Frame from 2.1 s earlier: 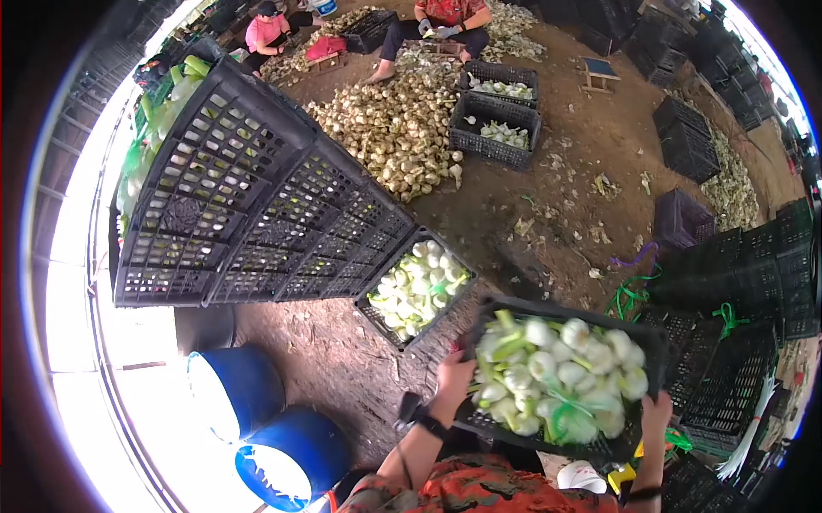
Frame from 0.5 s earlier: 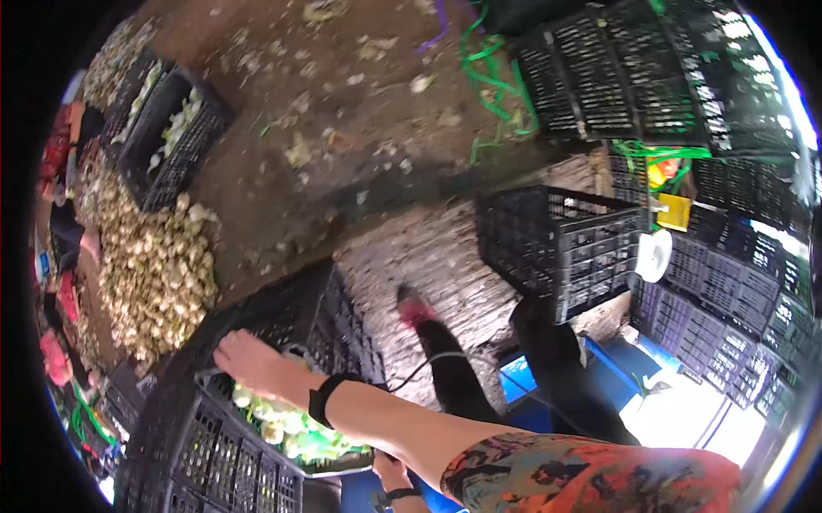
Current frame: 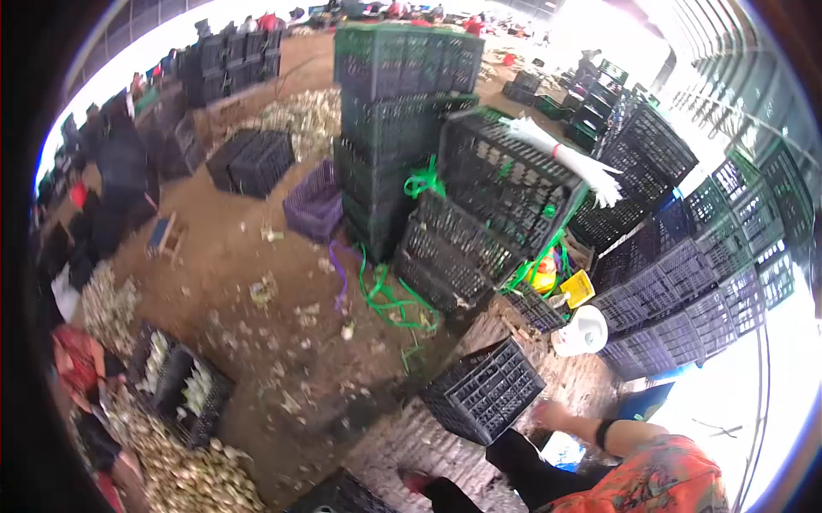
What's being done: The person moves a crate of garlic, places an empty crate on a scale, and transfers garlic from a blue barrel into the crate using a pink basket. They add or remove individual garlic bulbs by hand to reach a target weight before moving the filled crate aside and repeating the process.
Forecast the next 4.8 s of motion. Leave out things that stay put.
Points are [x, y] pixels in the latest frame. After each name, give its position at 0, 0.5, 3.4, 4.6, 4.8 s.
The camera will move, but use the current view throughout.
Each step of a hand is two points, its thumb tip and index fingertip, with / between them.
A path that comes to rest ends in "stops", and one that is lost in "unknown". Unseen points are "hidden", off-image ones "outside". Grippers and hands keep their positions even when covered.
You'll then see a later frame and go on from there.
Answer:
dark crate lined with green mesh: [786, 199] [786, 199] [801, 213] [602, 486] [596, 481]

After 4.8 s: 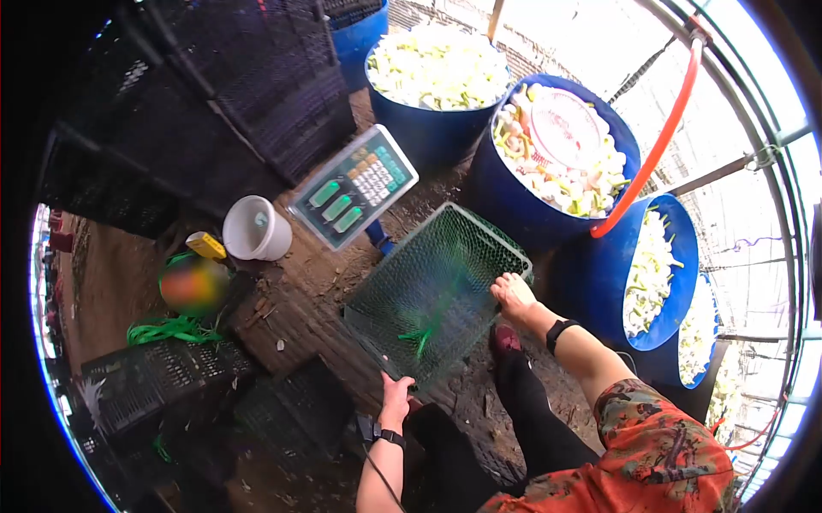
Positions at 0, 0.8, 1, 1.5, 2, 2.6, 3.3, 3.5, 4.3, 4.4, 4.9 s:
pink plastic basket: [565, 128] [567, 127] [568, 126] [682, 195] [717, 269] [667, 267] [651, 281] [649, 284] [648, 274] [651, 273] [686, 263]
left hand: [411, 381]/[388, 359] [441, 443]/[411, 438] [454, 491]/[419, 492] [516, 326]/[505, 310] [670, 279]/[657, 270] [627, 245]/[611, 236] [607, 261]/[595, 259] [618, 262]/[607, 268] [611, 258]/[603, 269] [613, 260]/[607, 271] [646, 258]/[640, 267]
right hand: [503, 305]/[498, 298] [581, 170]/[575, 173] [576, 162]/[570, 164] [656, 284]/[632, 267] [686, 306]/[708, 297] [644, 296]/[655, 289] [636, 301]/[634, 303] [635, 301]/[633, 302] [645, 300]/[640, 298] [648, 299]/[643, 297] [672, 292]/[668, 291]

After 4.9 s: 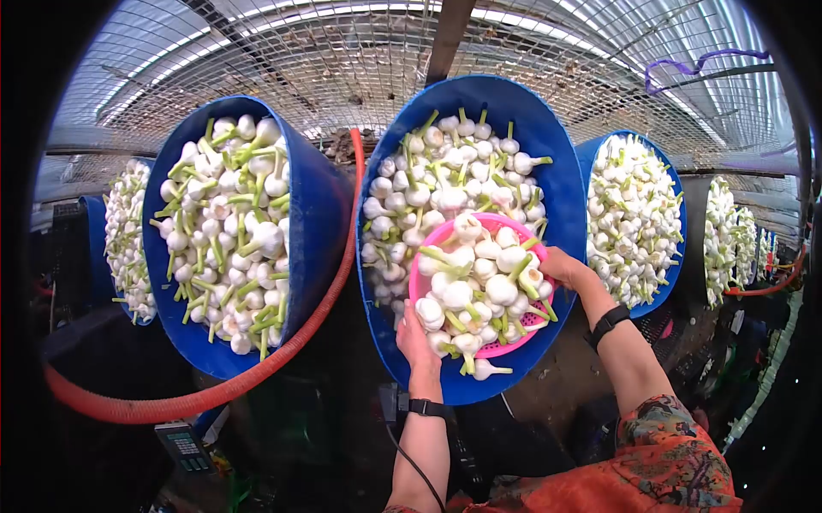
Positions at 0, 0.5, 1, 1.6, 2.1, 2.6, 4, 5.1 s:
pink plastic basket: [482, 285] [489, 283] [373, 430] [303, 458] [293, 462] [400, 455] [454, 265] [459, 363]
left hand: [406, 301]/[417, 300] [404, 302]/[413, 304] [301, 428]/[326, 420] [270, 464]/[289, 449] [279, 473]/[289, 460] [347, 468]/[329, 439] [408, 317]/[391, 310] [356, 373]/[353, 339]
right hand: [526, 268]/[522, 261] [552, 265]/[549, 243] [426, 429]/[438, 388] [287, 441]/[288, 439] [268, 433]/[260, 435] [476, 469]/[468, 427] [489, 269]/[477, 250] [541, 370]/[533, 335]

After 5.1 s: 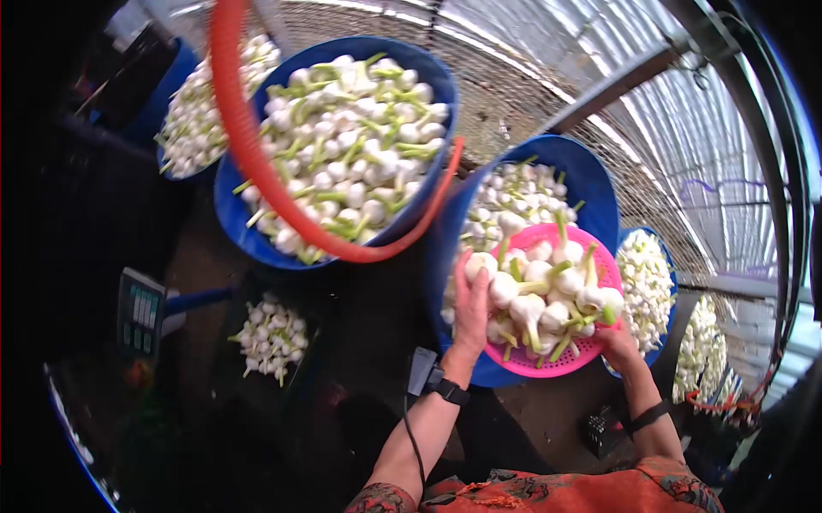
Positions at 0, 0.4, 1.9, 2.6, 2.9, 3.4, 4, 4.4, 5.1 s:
pink plastic basket: [546, 300] [314, 393] [477, 337] [521, 312] [508, 319] [502, 330] [509, 299] [503, 290] [603, 286]
left hand: [479, 272]/[472, 254] [254, 399]/[263, 380] [292, 316]/[277, 304] [257, 344]/[241, 343] [290, 343]/[278, 329] [310, 336]/[302, 319] [280, 336]/[253, 323] [302, 421]/[272, 424] [302, 440]/[257, 428]
right hand: [589, 333]/[587, 308] [375, 387]/[367, 347] [505, 395]/[502, 384] [549, 366]/[542, 365] [535, 370]/[531, 369] [524, 368]/[519, 366] [524, 316]/[539, 289] [516, 298]/[515, 294] [613, 320]/[618, 309]

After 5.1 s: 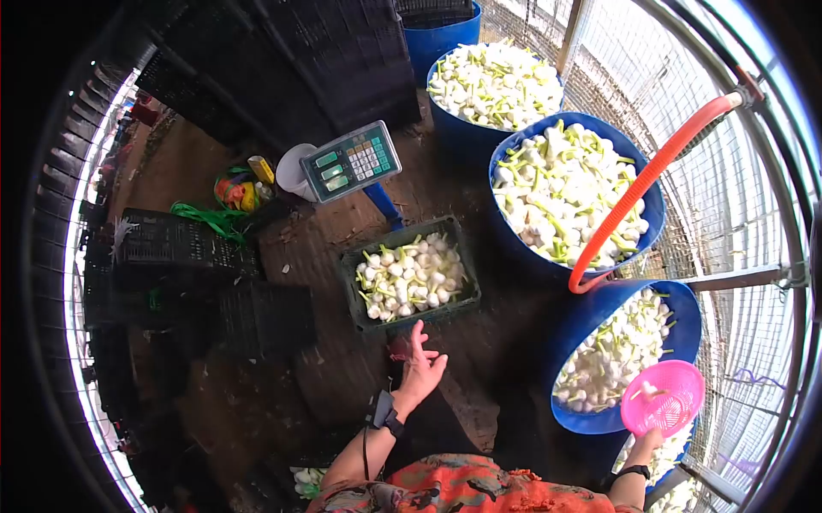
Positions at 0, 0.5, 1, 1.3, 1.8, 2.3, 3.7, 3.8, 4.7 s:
pink plastic basket: [663, 399] [640, 359] [597, 184] [550, 150] [539, 176] [552, 172] [580, 221] [578, 219] [567, 211]
left hand: [443, 358]/[416, 323] [338, 369]/[305, 339] [288, 342]/[260, 323] [285, 317]/[253, 312] [362, 295]/[340, 290] [544, 192]/[523, 177] [529, 177]/[525, 182] [512, 180]/[507, 185] [531, 197]/[513, 206]
right hand: [656, 423]/[661, 421] [636, 434]/[665, 411] [599, 247]/[630, 240] [548, 160]/[578, 147] [510, 194]/[532, 169] [553, 188]/[580, 177] [598, 215]/[593, 215] [599, 215]/[594, 215] [592, 205]/[589, 204]

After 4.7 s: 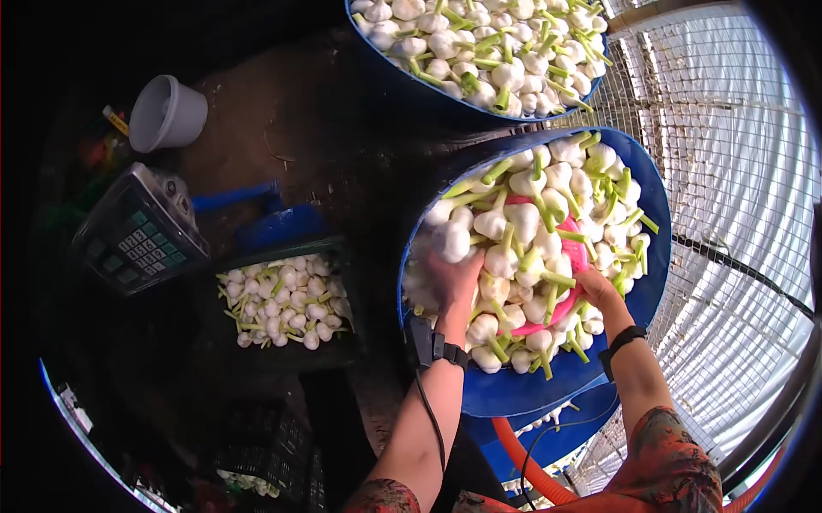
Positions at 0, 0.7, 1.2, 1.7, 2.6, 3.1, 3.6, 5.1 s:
pink plastic basket: [527, 267] [559, 262] [603, 250] [467, 293] [325, 352] [325, 369] [339, 392] [587, 255]
left hand: [479, 253]/[445, 246] [510, 301]/[465, 293] [529, 341]/[466, 320] [287, 437]/[262, 412] [204, 354]/[222, 349] [225, 384]/[231, 374] [269, 446]/[252, 424] [361, 415]/[353, 399]
right hand: [567, 279]/[563, 271] [562, 273]/[554, 268] [595, 285]/[585, 276] [498, 375]/[500, 335] [304, 363]/[299, 363] [305, 368]/[302, 368] [326, 407]/[320, 376] [455, 239]/[467, 215]

